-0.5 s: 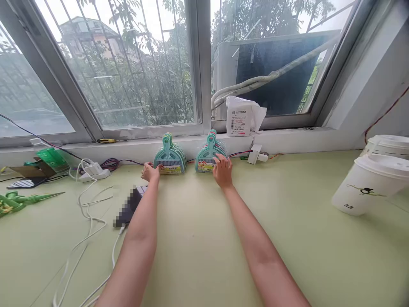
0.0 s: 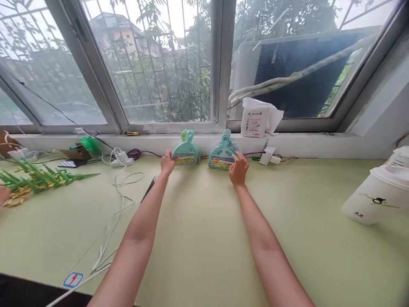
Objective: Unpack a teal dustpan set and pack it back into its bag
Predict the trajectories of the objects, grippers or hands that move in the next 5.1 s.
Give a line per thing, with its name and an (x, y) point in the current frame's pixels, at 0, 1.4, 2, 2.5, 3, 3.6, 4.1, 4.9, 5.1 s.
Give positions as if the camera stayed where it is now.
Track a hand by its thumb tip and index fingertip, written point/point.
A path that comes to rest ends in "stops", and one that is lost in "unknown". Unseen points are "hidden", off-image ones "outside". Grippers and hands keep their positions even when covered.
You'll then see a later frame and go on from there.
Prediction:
teal dustpan: (185, 152) (225, 192) (240, 185) (228, 189) (227, 196) (232, 198) (219, 194) (227, 203) (254, 218)
teal hand brush with blue bristles: (185, 151) (223, 190) (239, 183) (226, 187) (225, 196) (231, 197) (264, 201) (269, 210) (256, 215)
colorful paper label card: (184, 160) (228, 208) (245, 198) (233, 202) (276, 196) (281, 199) stops
clear plastic bag: (185, 153) (219, 201) (186, 175) (181, 179) stops
left hand: (177, 158)/(173, 155) (202, 186)/(207, 191) (187, 185)/(195, 187) (214, 187)/(218, 186) (212, 188)/(217, 189) (223, 195)/(225, 187) (206, 188)/(209, 194) (211, 196)/(211, 200) (230, 208)/(231, 211)
right hand: (235, 165)/(233, 155) (235, 200)/(237, 194) (249, 197)/(253, 192) (238, 199)/(239, 193) (285, 194)/(269, 194) (236, 197)/(237, 190) (269, 190)/(261, 191) (262, 203)/(263, 202) (246, 203)/(247, 201)

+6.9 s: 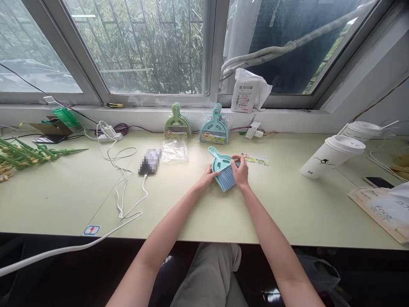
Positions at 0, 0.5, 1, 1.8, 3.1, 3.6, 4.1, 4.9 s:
teal dustpan: (226, 171) (206, 155) (212, 159) (210, 158) (219, 171) (218, 172) (219, 160) (218, 156)
teal hand brush with blue bristles: (225, 170) (206, 155) (212, 158) (209, 156) (217, 169) (216, 171) (218, 158) (217, 155)
colorful paper label card: (256, 160) (234, 165) (234, 155) (215, 164) (230, 172) (226, 173) (223, 159) (219, 157)
clear plastic bag: (174, 151) (174, 151) (174, 151) (174, 151) (186, 158) (189, 152) (199, 143) (200, 145)
left hand: (220, 171)/(217, 162) (195, 160)/(198, 156) (204, 160)/(204, 156) (207, 164)/(203, 157) (195, 166)/(196, 167) (196, 161)/(197, 161) (201, 154)/(187, 145) (207, 161)/(209, 155)
right hand: (235, 160)/(235, 157) (234, 167)/(235, 162) (236, 158)/(235, 152) (220, 164)/(229, 154) (231, 170)/(230, 165) (228, 172)/(228, 166) (227, 164)/(229, 161) (225, 163)/(226, 162)

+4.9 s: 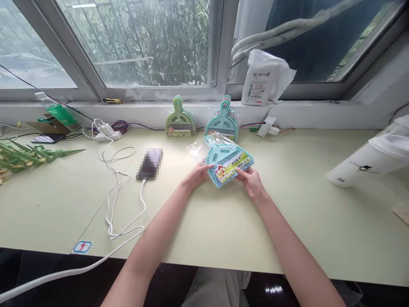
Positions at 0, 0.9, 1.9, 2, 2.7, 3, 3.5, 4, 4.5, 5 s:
teal dustpan: (228, 159) (229, 159) (227, 174) (229, 173) (230, 168) (230, 166) (230, 163) (227, 166) (223, 171) (224, 173)
teal hand brush with blue bristles: (226, 158) (227, 156) (224, 171) (227, 172) (228, 165) (228, 164) (229, 161) (225, 163) (219, 165) (221, 166)
colorful paper label card: (233, 167) (234, 168) (234, 175) (238, 174) (238, 169) (236, 171) (236, 170) (234, 172) (229, 175) (231, 175)
clear plastic bag: (206, 148) (212, 150) (188, 153) (186, 156) (208, 153) (211, 150) (216, 152) (218, 155) (214, 159) (215, 161)
left hand: (214, 165)/(216, 157) (215, 169)/(222, 167) (185, 162)/(179, 153) (181, 163)/(176, 155) (210, 170)/(213, 160) (211, 165)/(216, 161) (225, 171)/(226, 166) (222, 171)/(207, 152) (221, 178)/(224, 169) (228, 179)/(229, 169)
right hand: (236, 168)/(237, 166) (239, 170)/(240, 166) (240, 176)/(238, 170) (243, 176)/(241, 171) (243, 172)/(242, 167) (243, 172)/(243, 167) (241, 169)/(243, 165) (236, 172)/(238, 166) (230, 175)/(231, 169) (231, 176)/(232, 169)

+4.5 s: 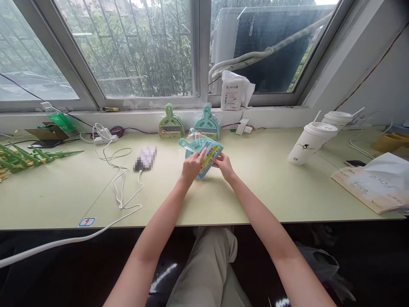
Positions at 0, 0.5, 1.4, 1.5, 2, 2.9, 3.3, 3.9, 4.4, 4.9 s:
teal dustpan: (204, 155) (206, 156) (204, 157) (203, 157) (199, 159) (210, 147) (211, 147) (210, 146) (212, 144) (213, 144)
teal hand brush with blue bristles: (201, 151) (203, 151) (200, 152) (200, 152) (196, 156) (209, 145) (210, 146) (209, 144) (211, 143) (212, 142)
colorful paper label card: (210, 158) (211, 158) (210, 158) (209, 159) (208, 159) (218, 150) (215, 153) (215, 153) stops
clear plastic bag: (196, 144) (197, 145) (196, 146) (195, 146) (191, 149) (203, 141) (198, 142) (209, 142) (212, 141) (213, 141)
left hand: (204, 161)/(205, 154) (208, 160)/(209, 154) (201, 161)/(205, 151) (201, 160)/(205, 150) (204, 160)/(209, 149) (213, 164)/(222, 154) (197, 150)/(185, 147) (205, 155)/(201, 150) (209, 157)/(204, 149) (210, 157)/(204, 149)
right hand: (209, 157)/(211, 154) (210, 157)/(212, 154) (209, 158)/(211, 154) (209, 158)/(210, 154) (208, 160)/(209, 155) (217, 153)/(219, 149) (218, 152)/(221, 149) stops

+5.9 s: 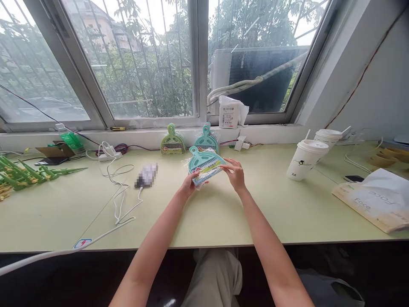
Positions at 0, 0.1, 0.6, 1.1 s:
teal dustpan: (206, 165) (207, 165) (211, 172) (213, 162)
teal hand brush with blue bristles: (205, 163) (206, 164) (210, 170) (213, 161)
colorful paper label card: (209, 171) (210, 172) (213, 179) (212, 171)
clear plastic bag: (205, 165) (206, 165) (211, 171) (213, 162)
right hand: (224, 167)/(220, 165) (223, 167)/(221, 167) (221, 176)/(224, 169) (224, 170)/(227, 168)

